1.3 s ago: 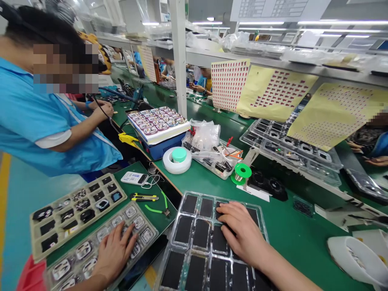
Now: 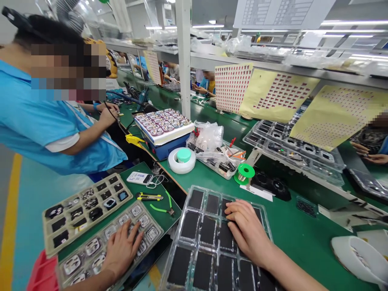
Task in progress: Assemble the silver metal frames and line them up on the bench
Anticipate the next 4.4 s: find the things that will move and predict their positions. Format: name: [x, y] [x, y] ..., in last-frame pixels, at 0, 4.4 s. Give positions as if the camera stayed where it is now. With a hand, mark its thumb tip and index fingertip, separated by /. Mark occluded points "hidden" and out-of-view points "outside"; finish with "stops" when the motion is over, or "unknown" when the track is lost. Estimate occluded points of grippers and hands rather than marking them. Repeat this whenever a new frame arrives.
left hand: [139, 236]/[138, 224] outside

